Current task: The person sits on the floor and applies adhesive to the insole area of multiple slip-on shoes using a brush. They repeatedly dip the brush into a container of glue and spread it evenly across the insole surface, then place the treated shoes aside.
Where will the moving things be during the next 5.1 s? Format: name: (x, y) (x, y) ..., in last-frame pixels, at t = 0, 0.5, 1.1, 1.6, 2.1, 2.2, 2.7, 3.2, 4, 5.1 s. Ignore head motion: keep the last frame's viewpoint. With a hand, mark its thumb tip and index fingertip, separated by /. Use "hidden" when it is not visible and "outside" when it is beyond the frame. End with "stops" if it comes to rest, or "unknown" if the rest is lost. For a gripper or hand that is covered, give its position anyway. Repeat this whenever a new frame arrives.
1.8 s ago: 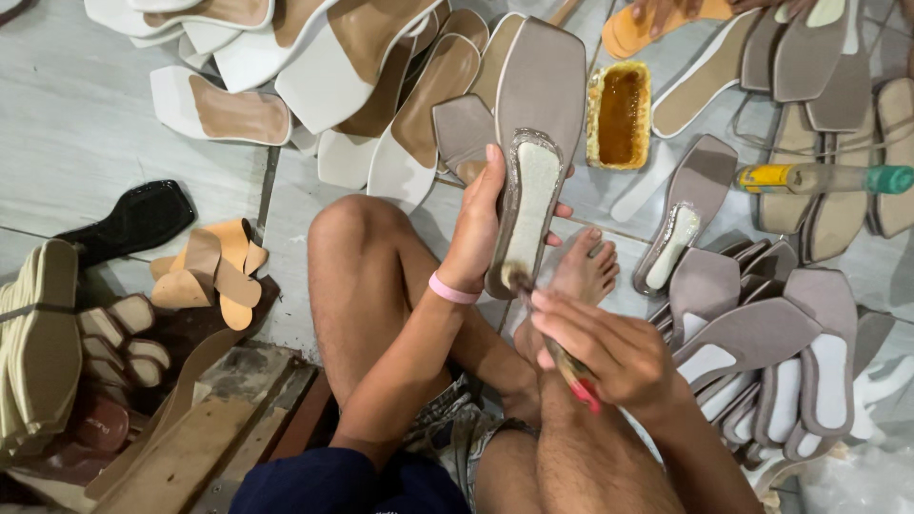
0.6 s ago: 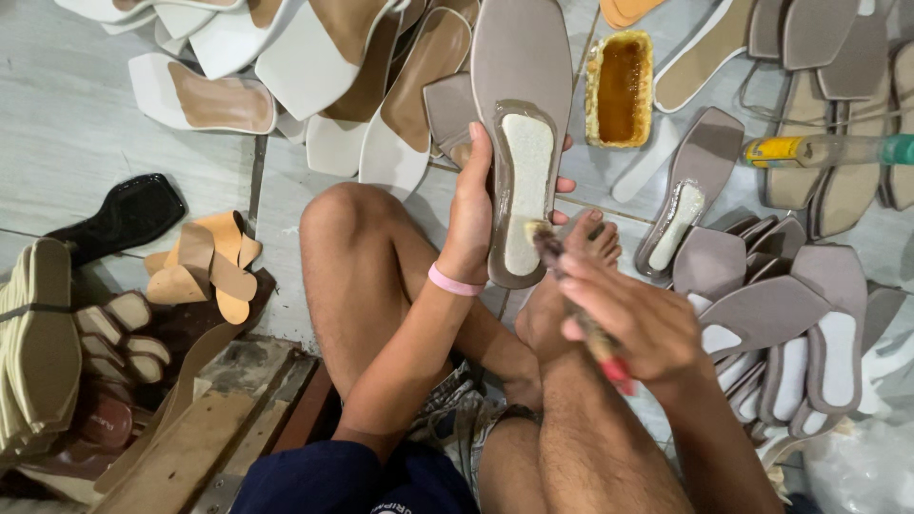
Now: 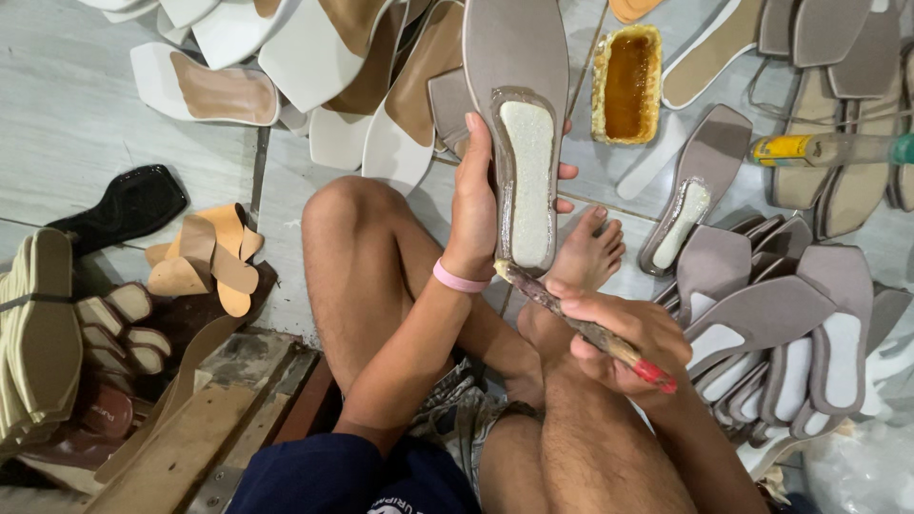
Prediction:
glue brush with red end: (586, 328) (603, 335) (595, 354) (706, 237) (686, 219) (709, 227) (699, 223) (668, 232) (660, 223) (810, 254)
taupe insole with white pad: (520, 117) (532, 126) (550, 130) (584, 153) (580, 155) (582, 155) (583, 152) (580, 154) (581, 161) (544, 166)
left hand: (465, 117)/(544, 111) (475, 121)/(562, 118) (488, 123)/(579, 128) (519, 153)/(582, 170) (515, 154)/(579, 172) (517, 154)/(579, 175) (514, 152)/(578, 169) (520, 152)/(579, 171) (525, 172)/(582, 191) (491, 160)/(556, 176)
right hand: (570, 339)/(582, 305) (591, 353)/(596, 309) (581, 370)/(587, 333) (691, 259)/(704, 206) (670, 232)/(686, 189) (697, 237)/(709, 190) (684, 235)/(695, 191) (654, 236)/(662, 197) (648, 237)/(672, 197) (860, 287)/(819, 244)

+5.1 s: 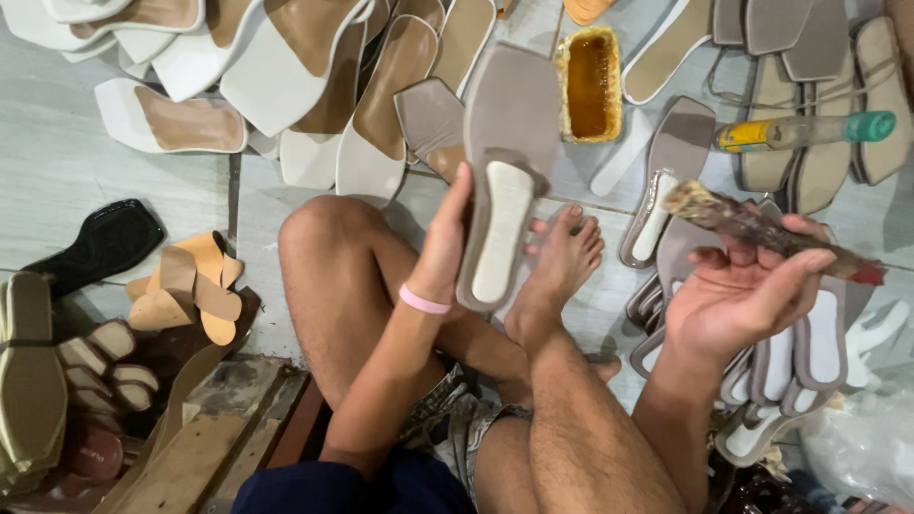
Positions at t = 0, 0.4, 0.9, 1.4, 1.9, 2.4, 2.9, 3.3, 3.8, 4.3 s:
glue brush with red end: (774, 236) (809, 301) (777, 325) (781, 319) (743, 353) (721, 347) (741, 350) (662, 249) (691, 168) hidden
taupe insole with white pad: (506, 171) (460, 187) (529, 196) stops
taupe insole with white pad: (685, 278) (685, 278) (685, 278) (685, 278) (685, 278) (822, 351) (858, 342) (507, 185) (456, 174) (474, 181)
left hand: (459, 169)/(525, 178) (432, 184)/(468, 187) (519, 192)/(509, 183) (514, 218)/(486, 184) (517, 234)/(511, 206) (521, 239)/(519, 214) (533, 255)/(538, 224) (500, 237)/(478, 236) (446, 195)/(453, 170) (468, 203)/(473, 185)
right hand: (823, 264)/(782, 225) (854, 331)/(822, 299) (819, 348)/(788, 321) (825, 345)/(794, 316) (694, 352)/(725, 363) (676, 332)/(715, 346) (689, 325)/(729, 337) (612, 263)/(640, 252) (701, 181)/(687, 161) (656, 130)/(647, 121)

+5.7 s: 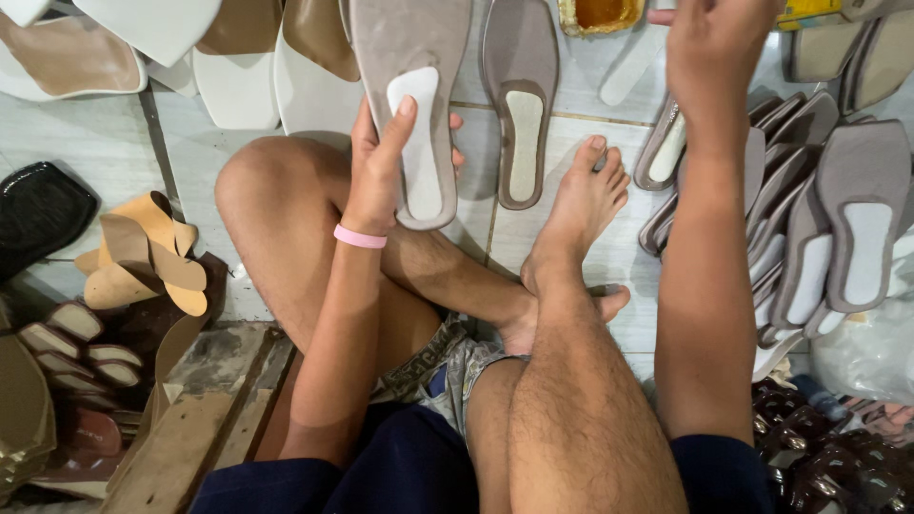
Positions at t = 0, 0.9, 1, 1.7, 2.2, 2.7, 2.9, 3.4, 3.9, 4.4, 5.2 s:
glue brush with red end: hidden hidden hidden hidden hidden hidden (804, 141) (645, 221) (620, 230) (759, 193) (616, 242)
taupe insole with white pad: (414, 79) (416, 77) (418, 77) (422, 76) (422, 80) (429, 80) (439, 85) (467, 93) (489, 94) (486, 101) (505, 86)
left hand: (409, 102)/(422, 82) (398, 91)/(422, 78) (399, 92)/(424, 78) (393, 91)/(425, 74) (380, 93)/(430, 82) (357, 105)/(431, 81) (368, 121)/(432, 73) (403, 140)/(468, 80) (416, 153)/(481, 82) (366, 96)/(516, 97) (414, 155)/(496, 76)
right hand: outside outside outside outside/(697, 14) outside/(744, 19) outside/(896, 124) (859, 199)/(843, 156) (638, 222)/(653, 190) (598, 232)/(630, 200) (832, 239)/(813, 193) (590, 243)/(622, 207)

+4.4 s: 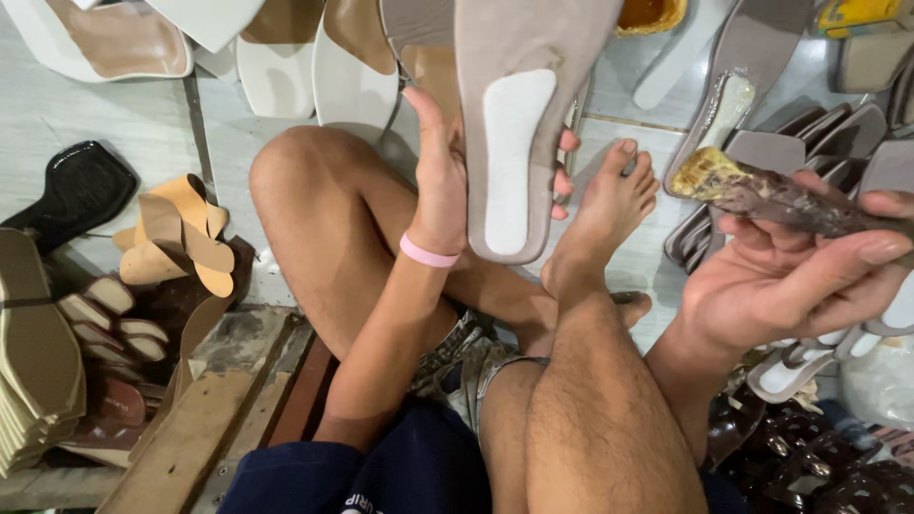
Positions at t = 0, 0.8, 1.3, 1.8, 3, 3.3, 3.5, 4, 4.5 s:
glue brush with red end: (800, 204) (646, 245) (682, 244) (642, 281) (773, 184) (784, 190) (785, 199) (749, 226) (666, 233)
taupe insole with white pad: (521, 97) (542, 84) (559, 88) (555, 81) (654, 121) (650, 123) (649, 125) (599, 94) (553, 91)
left hand: (402, 88)/(551, 95) (447, 148)/(532, 73) (482, 178)/(536, 73) (477, 186)/(530, 61) (563, 232)/(597, 116) (557, 226)/(587, 119) (561, 228)/(594, 113) (587, 227)/(561, 61) (474, 181)/(517, 71)
right hand: (878, 255)/(859, 206) (619, 245)/(655, 211) (643, 232)/(675, 200) (607, 270)/(639, 249) (739, 194)/(754, 147) (771, 191)/(770, 163) (758, 214)/(759, 174) (714, 217)/(723, 167) (627, 233)/(662, 208)

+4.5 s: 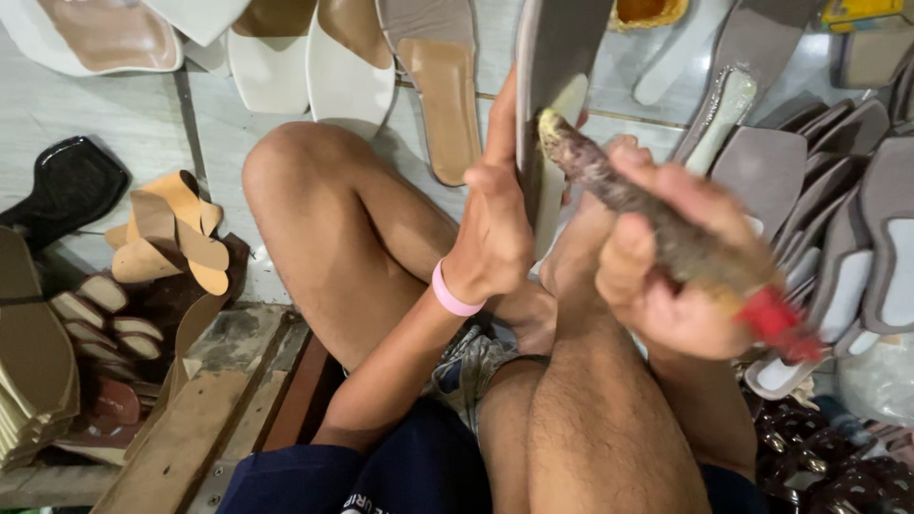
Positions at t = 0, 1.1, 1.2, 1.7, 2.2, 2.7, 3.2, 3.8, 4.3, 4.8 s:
glue brush with red end: (671, 236) (611, 285) (624, 291) (619, 258) (670, 249) (655, 301) (629, 298) (663, 299) (680, 312) (645, 340)
taupe insole with white pad: (557, 89) (469, 35) (471, 32) (478, 26) (508, 26) (482, 19) (471, 14) (494, 8) (522, 13) (517, 9)
left hand: (475, 182)/(519, 67) (401, 108)/(474, 25) (402, 103)/(479, 19) (404, 96)/(514, 8) (425, 88)/(567, 35) (398, 84)/(527, 4) (386, 85)/(516, 4) (400, 77)/(553, 8) (413, 67)/(578, 12) (414, 45)/outside
right hand: (631, 235)/(668, 210) (583, 270)/(609, 250) (605, 283)/(626, 257) (592, 255)/(615, 228) (614, 239)/(639, 210) (602, 290)/(631, 261) (605, 287)/(627, 267) (627, 288)/(653, 264) (648, 298)/(684, 282) (611, 331)/(641, 312)

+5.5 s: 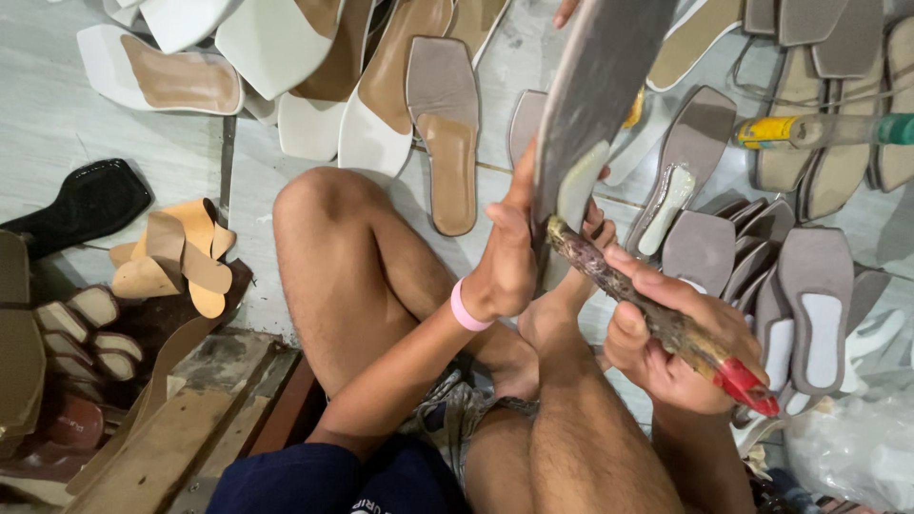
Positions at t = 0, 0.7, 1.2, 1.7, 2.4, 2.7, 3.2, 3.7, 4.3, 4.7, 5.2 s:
glue brush with red end: (660, 316) (784, 283) (782, 308) (774, 296) (776, 317) (766, 285) (698, 299) (755, 323) (768, 267) (731, 286) (771, 283)
taupe insole with white pad: (588, 121) (674, 192) (666, 207) (660, 216) (645, 196) (638, 197) (635, 206) (638, 207) (625, 200) (619, 177) (605, 165)
left hand: (488, 212)/(553, 124) (592, 279)/(631, 185) (584, 274)/(622, 200) (580, 275)/(624, 200) (582, 264)/(614, 185) (578, 264)/(610, 180) (571, 272)/(604, 195) (571, 270)/(604, 189) (567, 265)/(596, 186) (566, 251)/(587, 178) (562, 237)/(569, 156)
right hand: (627, 299)/(660, 277) (715, 290)/(739, 247) (703, 325)/(702, 272) (723, 288)/(720, 258) (720, 294)/(738, 271) (725, 277)/(748, 248) (665, 293)/(681, 258) (710, 313)/(725, 281) (739, 262)/(749, 239) (711, 272)/(733, 248) (753, 284)/(770, 255)

